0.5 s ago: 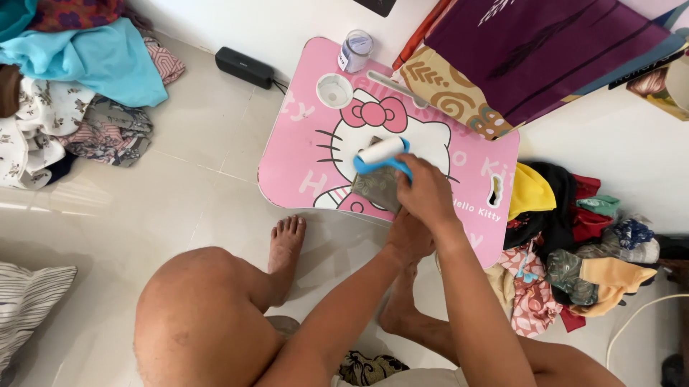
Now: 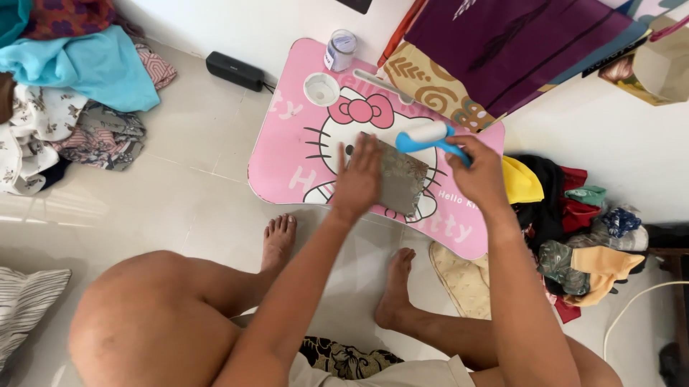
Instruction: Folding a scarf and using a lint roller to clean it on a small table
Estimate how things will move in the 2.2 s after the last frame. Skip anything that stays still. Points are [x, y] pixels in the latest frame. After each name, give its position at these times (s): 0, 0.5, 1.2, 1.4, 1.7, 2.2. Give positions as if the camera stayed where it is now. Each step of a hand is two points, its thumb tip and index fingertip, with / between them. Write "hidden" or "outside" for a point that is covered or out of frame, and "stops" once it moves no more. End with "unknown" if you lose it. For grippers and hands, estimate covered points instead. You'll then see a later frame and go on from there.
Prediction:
blue and white lint roller: [428, 140] [417, 185] [413, 206] [431, 216] [562, 165] outside
left hand: [379, 170]/[384, 148] [363, 162]/[363, 141] [364, 162]/[364, 140] [367, 164]/[366, 141] [371, 167]/[367, 141] [381, 153]/[371, 118]
right hand: [446, 155]/[442, 139] [440, 199]/[431, 185] [437, 219]/[426, 206] [455, 229]/[445, 215] [589, 193]/[592, 170] [682, 118]/outside

